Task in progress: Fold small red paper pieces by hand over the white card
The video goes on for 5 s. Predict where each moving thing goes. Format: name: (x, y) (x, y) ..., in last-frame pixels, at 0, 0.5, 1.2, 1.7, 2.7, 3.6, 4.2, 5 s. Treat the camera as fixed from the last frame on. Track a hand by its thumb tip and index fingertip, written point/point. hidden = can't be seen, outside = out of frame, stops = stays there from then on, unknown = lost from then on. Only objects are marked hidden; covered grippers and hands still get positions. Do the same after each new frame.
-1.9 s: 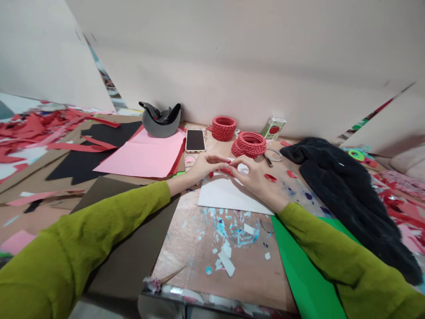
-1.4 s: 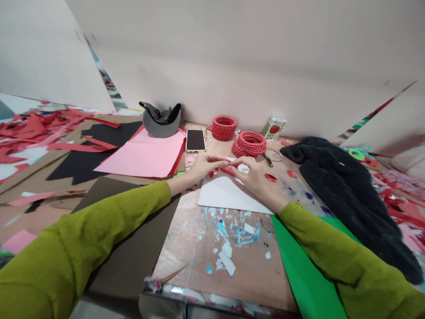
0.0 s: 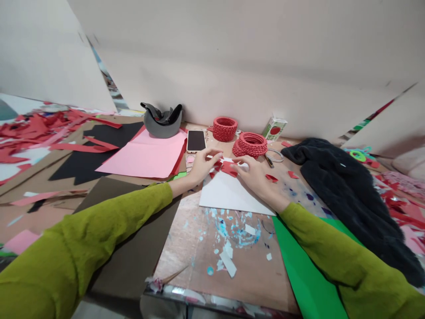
left hand: (224, 156)/(224, 155) (216, 151)/(219, 149) (230, 166)/(232, 161) (231, 162)/(232, 161) (230, 164)/(231, 163) (231, 164)/(228, 165) (231, 163)/(232, 164) (230, 165)/(234, 163)

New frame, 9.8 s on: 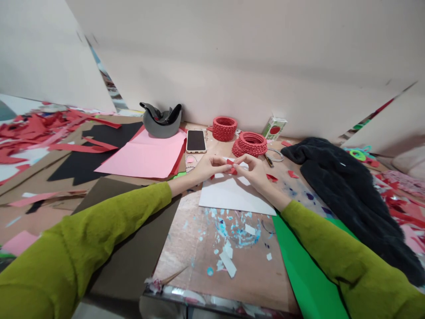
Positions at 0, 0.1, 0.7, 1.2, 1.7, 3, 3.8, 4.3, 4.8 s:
left hand: (232, 167)/(233, 170) (231, 166)/(233, 168) (231, 166)/(231, 163) (229, 163)/(228, 160) (229, 163)/(228, 161) (229, 164)/(228, 162) (228, 162)/(228, 159) (230, 167)/(229, 161) (233, 171)/(234, 165)

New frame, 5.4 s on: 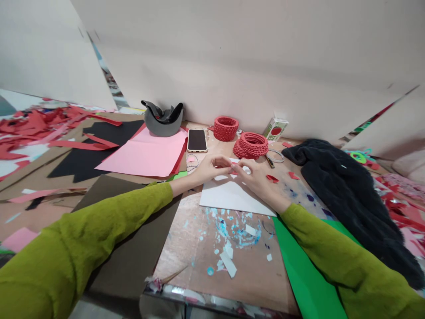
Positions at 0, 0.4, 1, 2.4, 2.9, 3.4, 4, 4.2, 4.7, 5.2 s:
left hand: (235, 171)/(234, 168) (232, 165)/(227, 160) (231, 165)/(228, 160) (230, 164)/(228, 159) (231, 165)/(228, 162) (232, 167)/(228, 163) (230, 164)/(228, 160) (231, 166)/(229, 160) (231, 167)/(231, 166) (230, 168)/(230, 166)
right hand: (234, 165)/(237, 174) (232, 165)/(235, 170) (236, 163)/(234, 167) (233, 163)/(232, 165) (236, 167)/(234, 165) stops

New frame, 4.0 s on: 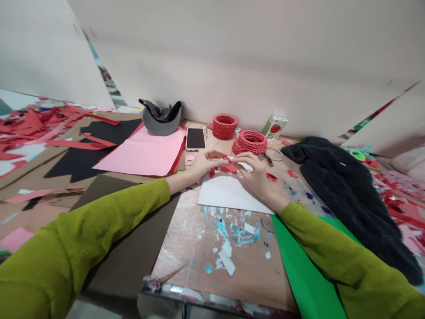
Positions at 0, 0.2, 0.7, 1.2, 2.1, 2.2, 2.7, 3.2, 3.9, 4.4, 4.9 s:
small red paper piece: (230, 165) (231, 165) (231, 165) (231, 165) (232, 165) (232, 165) (229, 166) (216, 158) (216, 159) hidden hidden
left hand: (229, 163)/(227, 158) (229, 164)/(228, 159) (230, 165)/(229, 164) (229, 166)/(229, 164) (230, 163)/(232, 163) (229, 163)/(231, 163) (231, 167)/(231, 168) (218, 149)/(216, 155) (217, 151)/(218, 153) (223, 156)/(224, 154) (225, 159)/(227, 155)

